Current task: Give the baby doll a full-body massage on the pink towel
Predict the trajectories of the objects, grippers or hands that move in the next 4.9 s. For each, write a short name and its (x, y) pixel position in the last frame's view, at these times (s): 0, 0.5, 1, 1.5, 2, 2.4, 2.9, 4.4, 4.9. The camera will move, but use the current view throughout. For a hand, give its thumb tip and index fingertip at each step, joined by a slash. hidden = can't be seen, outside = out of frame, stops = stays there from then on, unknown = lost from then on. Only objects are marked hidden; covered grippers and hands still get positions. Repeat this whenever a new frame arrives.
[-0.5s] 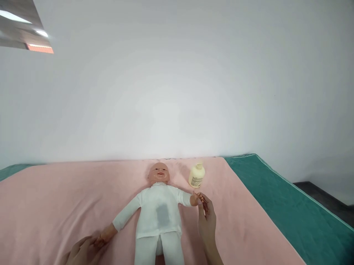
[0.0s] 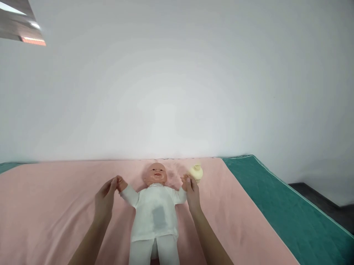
left hand: (117, 179)/(119, 178) (144, 172)/(142, 175) (129, 180)/(127, 174) unknown
right hand: (189, 176)/(185, 175) (175, 168)/(175, 167) (182, 181)/(181, 176) (191, 230)/(190, 221) (193, 217)/(192, 208) (183, 176)/(180, 173) (174, 168)/(173, 173) (191, 222)/(191, 214) (183, 173)/(181, 169)

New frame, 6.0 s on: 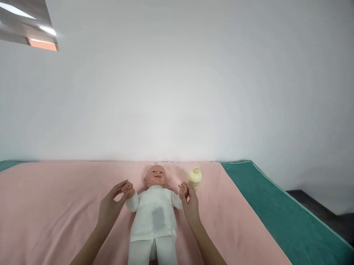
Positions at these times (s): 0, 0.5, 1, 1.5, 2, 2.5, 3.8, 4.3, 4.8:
right hand: (182, 190)/(183, 182) (190, 229)/(190, 221) (194, 221)/(196, 212) (182, 175)/(178, 174) (173, 173)/(170, 177) (184, 195)/(183, 187) (205, 201)/(201, 203) (206, 203)/(204, 199) (203, 203)/(203, 206)

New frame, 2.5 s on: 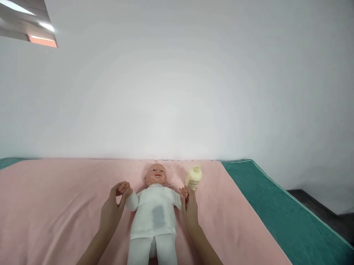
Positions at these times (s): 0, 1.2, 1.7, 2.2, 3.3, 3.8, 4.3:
right hand: (184, 194)/(183, 186) (205, 200)/(201, 202) (206, 202)/(204, 198) (203, 202)/(203, 205) (202, 203)/(203, 206) (205, 203)/(203, 203) (205, 201)/(204, 203)

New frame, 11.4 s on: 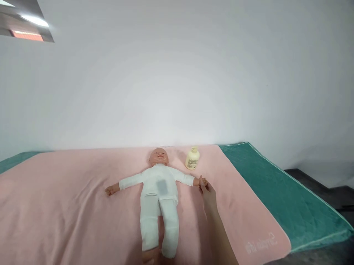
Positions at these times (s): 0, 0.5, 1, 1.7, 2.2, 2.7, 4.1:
baby doll in white clothes: (159, 191) (159, 191) (159, 191) (159, 190) (160, 190) (159, 194) (157, 198)
right hand: (201, 179)/(199, 179) (203, 183)/(200, 185) (192, 177)/(193, 174) (167, 194)/(163, 186) (198, 177)/(198, 176) (202, 185)/(201, 185) (201, 196)/(204, 188)

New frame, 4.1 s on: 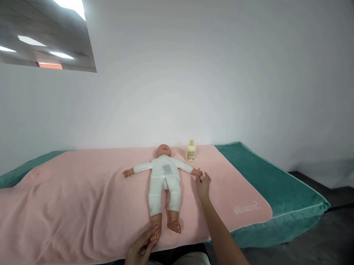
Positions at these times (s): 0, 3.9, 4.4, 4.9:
baby doll in white clothes: (164, 174) hidden (165, 182) (168, 180)
right hand: (197, 173)/(201, 171) (191, 193)/(196, 185) (199, 170)/(202, 168) (177, 180)/(172, 175)

